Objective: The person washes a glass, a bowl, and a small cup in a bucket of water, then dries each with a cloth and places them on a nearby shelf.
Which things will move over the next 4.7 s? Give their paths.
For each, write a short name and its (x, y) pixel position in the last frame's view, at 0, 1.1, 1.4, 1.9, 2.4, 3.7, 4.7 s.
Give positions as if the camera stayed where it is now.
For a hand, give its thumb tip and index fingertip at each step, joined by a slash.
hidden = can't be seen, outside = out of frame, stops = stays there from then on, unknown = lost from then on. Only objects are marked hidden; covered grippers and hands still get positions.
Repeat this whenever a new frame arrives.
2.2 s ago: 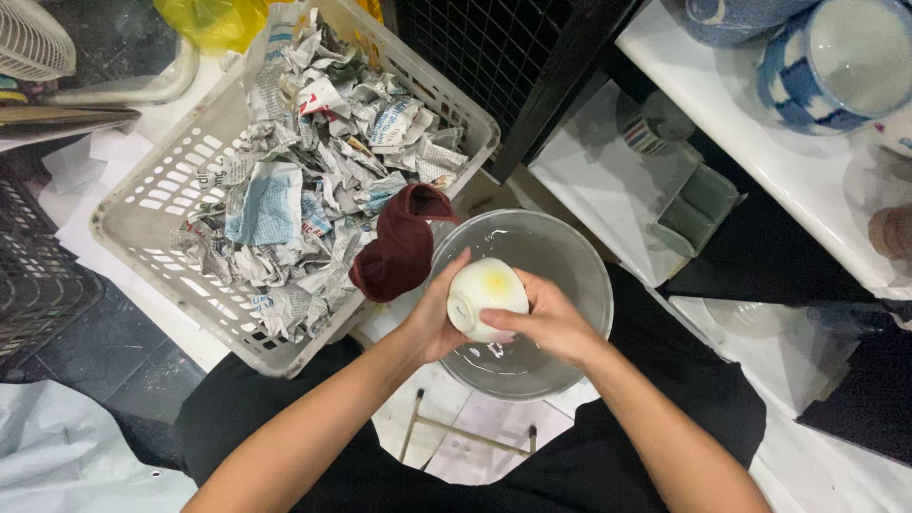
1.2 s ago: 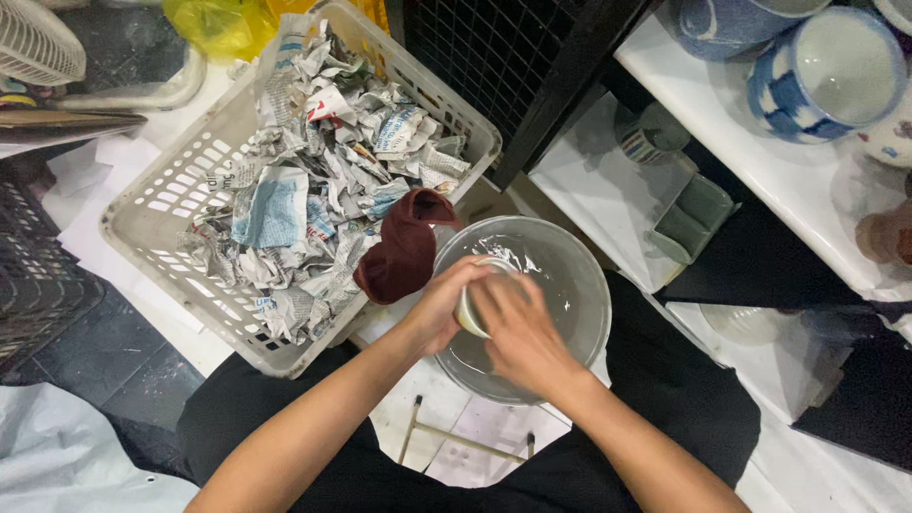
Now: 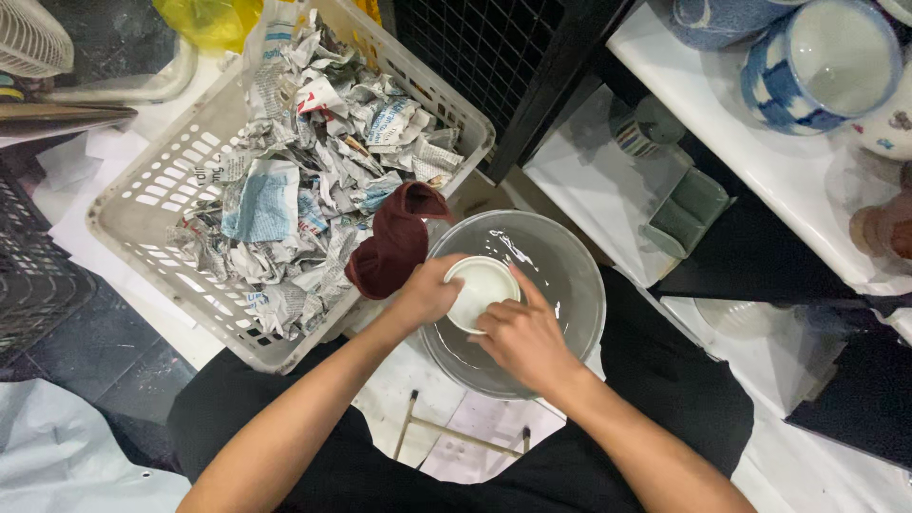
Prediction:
small white ceramic cup: (480, 294) (494, 279) (512, 277) (495, 267) (524, 273) (493, 239) (464, 282)
maroon cloth: (396, 239) (396, 239) (396, 239) (396, 239) (396, 239) (426, 233) (388, 239)
left hand: (463, 281)/(478, 262) (472, 252)/(488, 247) (472, 259)/(493, 241) (456, 239)/(488, 240) (475, 287)/(481, 270) (373, 246)/(398, 244) (402, 218)/(425, 203)
right hand: (479, 341)/(481, 326) (511, 263)/(496, 256) (541, 236)/(513, 245) (531, 237)/(502, 240) (533, 251)/(522, 253) (481, 282)/(491, 264) (442, 325)/(452, 322)

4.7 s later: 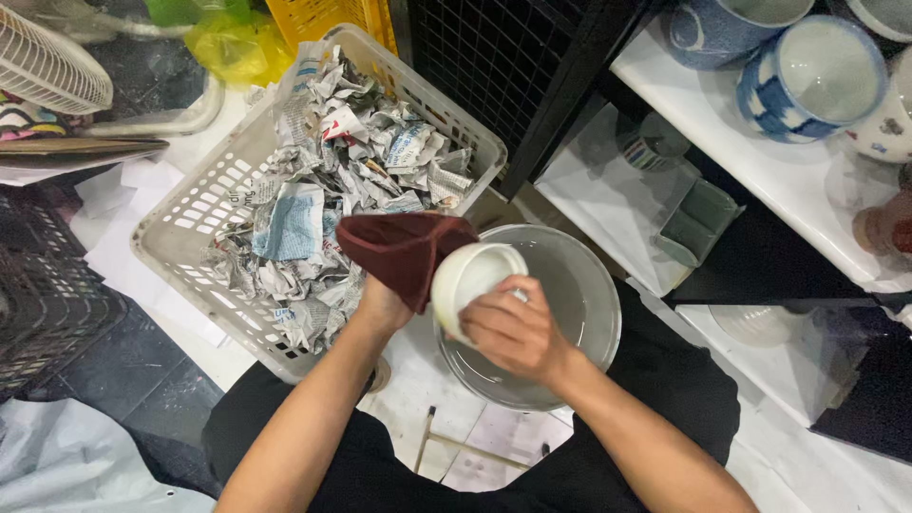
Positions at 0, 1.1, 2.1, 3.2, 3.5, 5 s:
small white ceramic cup: (477, 289) (529, 238) (535, 243) (481, 259) (480, 290) (477, 257)
maroon cloth: (405, 251) (420, 259) (433, 260) (447, 257) (449, 283) (441, 273)
left hand: (418, 231)/(439, 217) (410, 243)/(414, 212) (397, 298)/(420, 246) (482, 281)/(471, 243) (442, 245)/(487, 252) (428, 245)/(465, 238)
right hand: (457, 331)/(466, 327) (487, 280)/(505, 275) (492, 281)/(513, 271) (480, 294)/(474, 281) (462, 343)/(470, 332) (452, 322)/(454, 299)

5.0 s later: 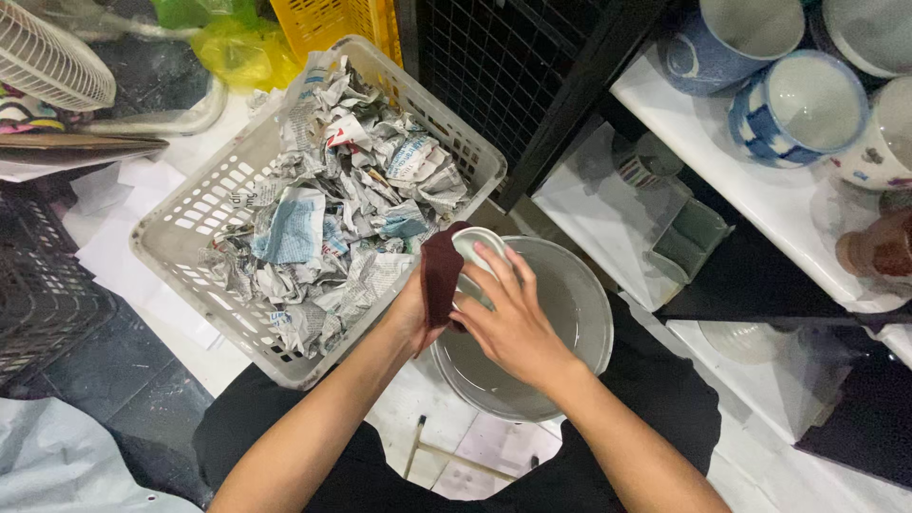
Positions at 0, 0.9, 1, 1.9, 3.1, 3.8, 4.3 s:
small white ceramic cup: (479, 261) (487, 296) (488, 290) (466, 303) (468, 291) (474, 310) (470, 311)
maroon cloth: (442, 275) (529, 285) (532, 281) (456, 289) (437, 290) (465, 313) (449, 307)
left hand: (430, 247)/(466, 242) (463, 257)/(499, 254) (465, 254)/(502, 251) (463, 250)/(497, 259) (435, 273)/(465, 268) (458, 286)/(473, 263) (443, 271)/(480, 278)
right hand: (454, 323)/(456, 300) (573, 231)/(546, 240) (590, 237)/(543, 244) (465, 366)/(469, 320) (437, 326)/(471, 328) (461, 301)/(476, 322) (449, 345)/(481, 342)

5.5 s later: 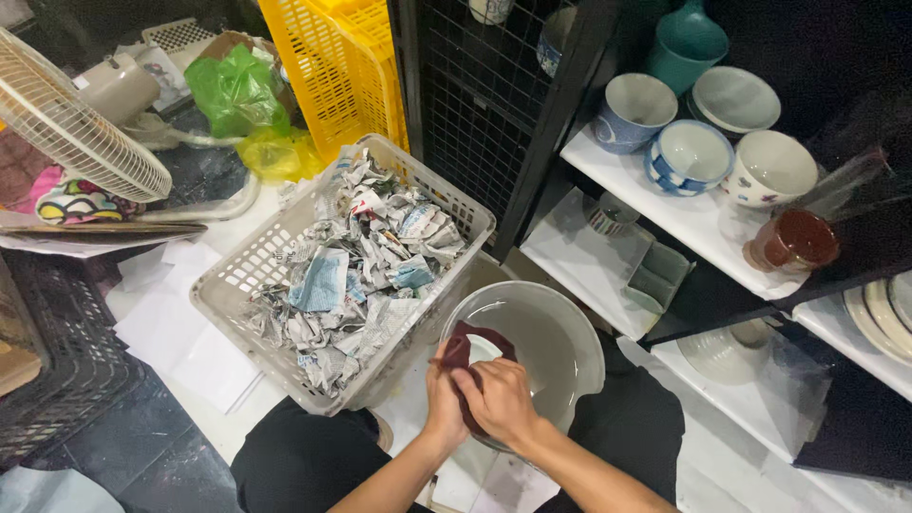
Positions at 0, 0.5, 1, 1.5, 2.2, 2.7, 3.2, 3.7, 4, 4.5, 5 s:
small white ceramic cup: (482, 359) (476, 364) (470, 372) (480, 359) (465, 362) (469, 363) (471, 362) (471, 352) (466, 358) (468, 362) (463, 351)
maroon cloth: (465, 356) (464, 356) (457, 355) (467, 361) (461, 365) (465, 345) (472, 341) (483, 380) (471, 378) stops
left hand: (452, 355)/(466, 339) (450, 337)/(481, 337) (452, 325)/(485, 342) (460, 349)/(466, 328) (446, 326)/(474, 330) (448, 321)/(481, 322) (444, 320)/(476, 318) (432, 332)/(460, 329) (444, 329)/(462, 330) (440, 331)/(460, 332) (439, 329)/(466, 335)
right hand: (454, 377)/(472, 386) (460, 380)/(477, 389) (446, 409)/(476, 396) (470, 352)/(474, 370) (458, 409)/(472, 389) (477, 399)/(463, 359) (464, 386)/(487, 383) (504, 324)/(494, 347) (484, 320)/(489, 354) (485, 329)/(490, 367) (489, 324)/(487, 359)

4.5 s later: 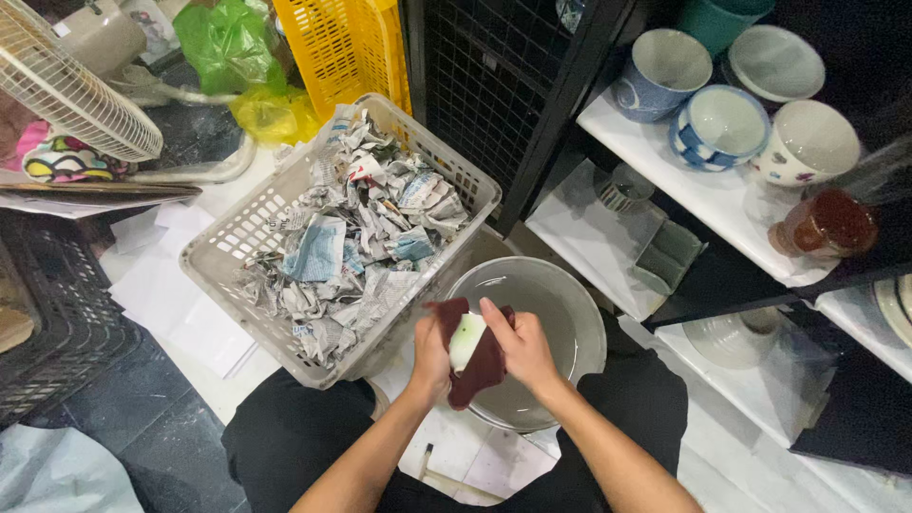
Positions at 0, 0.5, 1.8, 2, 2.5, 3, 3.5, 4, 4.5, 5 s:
small white ceramic cup: (472, 341) (467, 330) (460, 332) (458, 332) (475, 346) (470, 333) (500, 317) (474, 308) (487, 322) (501, 318)
maroon cloth: (480, 361) (478, 355) (470, 355) (459, 367) (483, 341) (477, 319) (474, 330) (467, 312) (495, 308) (500, 297)
left hand: (442, 307)/(464, 308) (442, 305)/(471, 312) (435, 305)/(458, 309) (428, 295)/(452, 296) (468, 310)/(491, 307) (457, 303)/(481, 304) (466, 303)/(497, 305) (454, 297)/(480, 288) (453, 289)/(486, 288) (448, 284)/(469, 285)
right hand: (491, 306)/(496, 346) (495, 302)/(493, 338) (482, 316)/(478, 336) (462, 367)/(462, 340) (479, 387)/(474, 354) (473, 380)/(470, 346) (482, 353)/(505, 341) (483, 352)/(471, 326) (496, 326)/(508, 290) (524, 312)/(522, 287)

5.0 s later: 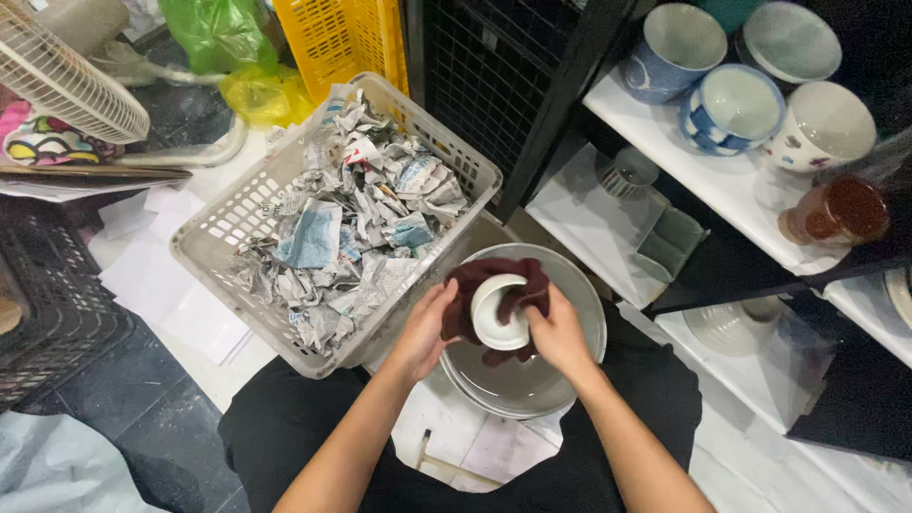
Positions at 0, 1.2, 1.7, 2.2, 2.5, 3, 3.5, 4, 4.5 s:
small white ceramic cup: (502, 312) (494, 294) (492, 295) (492, 291) (501, 290) (495, 292) (493, 295) stops
maroon cloth: (500, 291) (514, 306) (519, 283) stops
left hand: (448, 277)/(469, 279) (475, 305)/(477, 276) (487, 314)/(497, 314) (481, 307)/(480, 323) (498, 311)/(506, 324) (494, 312)/(502, 328) (490, 310)/(499, 311) (484, 314)/(485, 316) (478, 313)/(482, 315)

